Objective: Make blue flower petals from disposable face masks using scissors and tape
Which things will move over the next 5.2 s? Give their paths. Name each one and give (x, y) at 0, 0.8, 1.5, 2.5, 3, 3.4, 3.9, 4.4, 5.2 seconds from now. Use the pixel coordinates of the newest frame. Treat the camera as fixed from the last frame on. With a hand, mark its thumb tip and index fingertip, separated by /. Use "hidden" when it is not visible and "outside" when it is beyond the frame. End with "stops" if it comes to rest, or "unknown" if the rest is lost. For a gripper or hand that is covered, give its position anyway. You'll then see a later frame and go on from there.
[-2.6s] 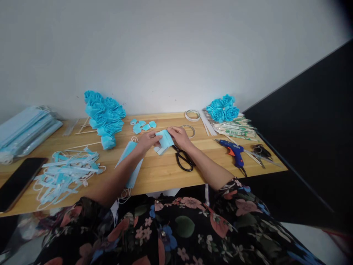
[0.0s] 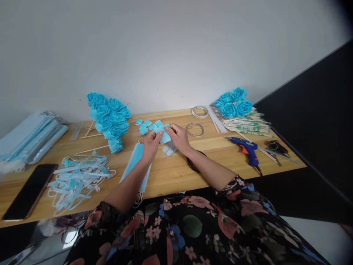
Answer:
light blue square of mask fabric: (163, 135) (162, 133) (156, 128) stops
left hand: (163, 131)/(162, 134) (158, 128)/(158, 134) (156, 126)/(158, 126) (156, 128)/(157, 126) (155, 127)/(156, 126) (156, 127)/(157, 126) (159, 130)/(158, 127) (160, 128)/(159, 127) (161, 131)/(159, 126)
right hand: (165, 127)/(168, 134) (165, 127)/(165, 129) (166, 132)/(158, 130) (164, 129)/(163, 130) (164, 131)/(161, 129) (167, 131)/(161, 129) (164, 130)/(163, 130) (165, 129)/(163, 130) (166, 125)/(163, 122)

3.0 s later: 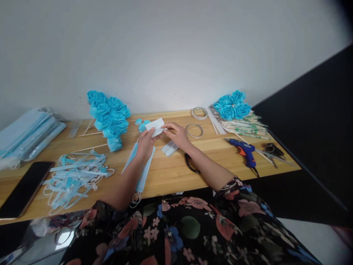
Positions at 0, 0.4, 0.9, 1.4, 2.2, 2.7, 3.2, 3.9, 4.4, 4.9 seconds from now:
left hand: (156, 126)/(156, 125) (156, 127)/(157, 126) (159, 129)/(158, 127) (160, 128)/(159, 126) (161, 131)/(159, 126) (162, 130)/(160, 127) (160, 129)/(159, 133) (160, 128)/(158, 132) (159, 128)/(157, 134) (156, 127)/(152, 133)
right hand: (164, 131)/(161, 129) (167, 131)/(161, 128) (164, 130)/(163, 129) (165, 129)/(163, 130) (166, 125)/(164, 121) (165, 128)/(165, 129) (165, 127)/(165, 128) (163, 131)/(167, 134) (162, 131)/(167, 135) (168, 132)/(159, 124)

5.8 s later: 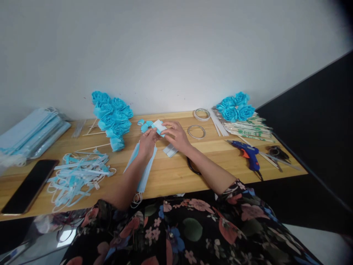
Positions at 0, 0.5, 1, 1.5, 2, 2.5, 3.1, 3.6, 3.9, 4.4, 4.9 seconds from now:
light blue square of mask fabric: (159, 127) (165, 132) (169, 135) (158, 127) (159, 127) (159, 126) (160, 127) (161, 127) (161, 127) (163, 129) (167, 132)
left hand: (158, 127)/(158, 131) (165, 131)/(163, 137) (168, 135)/(166, 141) (158, 127)/(156, 131) (160, 127)/(158, 131) (161, 128)/(160, 131) (162, 130)/(161, 134) (164, 131)/(164, 135) (163, 130)/(161, 135) (163, 130)/(161, 133) (167, 133)/(165, 137)
right hand: (166, 134)/(161, 135) (165, 130)/(164, 120) (166, 130)/(164, 122) (169, 133)/(158, 128) (163, 133)/(160, 134) (164, 132)/(162, 133) (165, 131)/(166, 131) (167, 130)/(167, 126) (168, 127)/(166, 124) (164, 132)/(163, 123) (165, 130)/(164, 123)

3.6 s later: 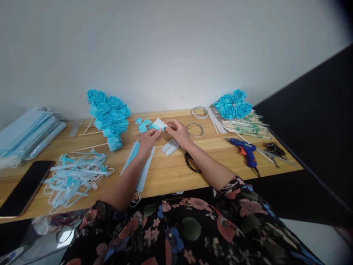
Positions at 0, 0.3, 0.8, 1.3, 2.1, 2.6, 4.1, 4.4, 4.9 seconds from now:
light blue square of mask fabric: (159, 125) (160, 125) (161, 127) (165, 130) (162, 133) stops
right hand: (165, 128)/(165, 124) (166, 126)/(164, 123) (162, 131)/(161, 121) (163, 128)/(162, 121) (166, 131)/(162, 130) (164, 128)/(160, 123) (166, 133)/(161, 134) (165, 134)/(160, 134) (162, 131)/(164, 134)

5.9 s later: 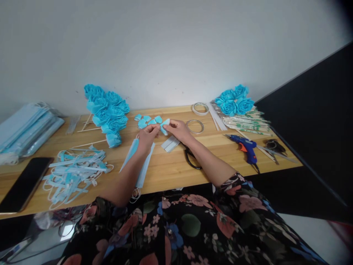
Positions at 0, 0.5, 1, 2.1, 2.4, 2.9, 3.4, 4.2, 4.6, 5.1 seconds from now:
light blue square of mask fabric: (164, 127) (163, 125) (159, 122) (161, 123) (161, 123) (164, 123) (164, 124) stops
right hand: (163, 127)/(165, 130) (165, 122)/(165, 123) (163, 127)/(164, 121) (164, 125)/(164, 121) (163, 126)/(161, 121) (164, 124)/(167, 128) (163, 125)/(165, 127) (163, 125)/(166, 128) (164, 125)/(167, 128) (167, 119)/(166, 123)

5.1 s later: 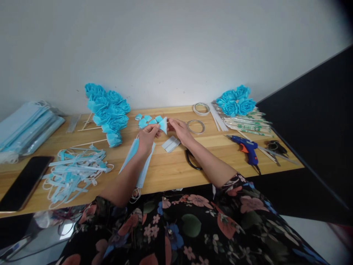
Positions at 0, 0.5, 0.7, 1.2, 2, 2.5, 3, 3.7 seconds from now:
right hand: (168, 119)/(167, 123) (165, 124)/(169, 129) (165, 124)/(170, 129) (164, 125)/(168, 129) (167, 120)/(168, 126) (163, 126)/(167, 130) stops

